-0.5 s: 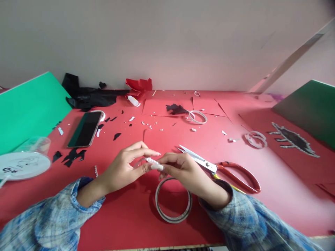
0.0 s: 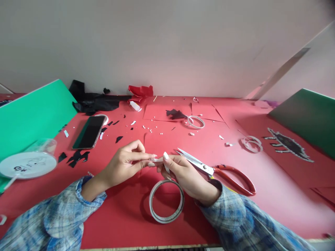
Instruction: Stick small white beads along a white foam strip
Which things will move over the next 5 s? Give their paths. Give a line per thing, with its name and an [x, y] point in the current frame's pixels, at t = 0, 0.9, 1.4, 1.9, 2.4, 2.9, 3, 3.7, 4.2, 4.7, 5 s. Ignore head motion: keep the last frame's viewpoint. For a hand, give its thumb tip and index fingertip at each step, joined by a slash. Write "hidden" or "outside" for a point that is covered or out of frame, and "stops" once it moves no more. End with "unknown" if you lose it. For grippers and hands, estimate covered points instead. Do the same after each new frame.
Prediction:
white foam strip: [158, 160] [135, 157] [136, 155] [150, 160] [152, 165] [154, 165] [155, 164] [147, 160] [149, 164] [135, 159] [140, 158]
roll of white tape: [166, 201] [168, 209] [166, 206] [169, 206] [168, 207] [168, 208] [168, 208] [168, 206] [165, 209] [168, 220] [168, 220]
small white bead: hidden hidden [145, 127] [148, 146] hidden hidden hidden hidden hidden hidden hidden
left hand: [150, 160]/[158, 158] [144, 128]/[143, 127] [144, 126]/[145, 127] [145, 151]/[149, 154] [146, 161]/[152, 159] [145, 164]/[157, 160] [145, 165]/[157, 161] [152, 162]/[156, 147] [153, 161]/[154, 158] [146, 129]/[146, 126] [151, 128]/[148, 128]
right hand: [163, 153]/[158, 172] [151, 171]/[148, 178] [151, 169]/[149, 175] [154, 166]/[151, 169] [153, 169]/[149, 173] [155, 168]/[151, 173] [155, 167]/[151, 173] [156, 169]/[151, 173] [153, 171]/[149, 171] [153, 183]/[150, 177] [152, 186]/[148, 182]

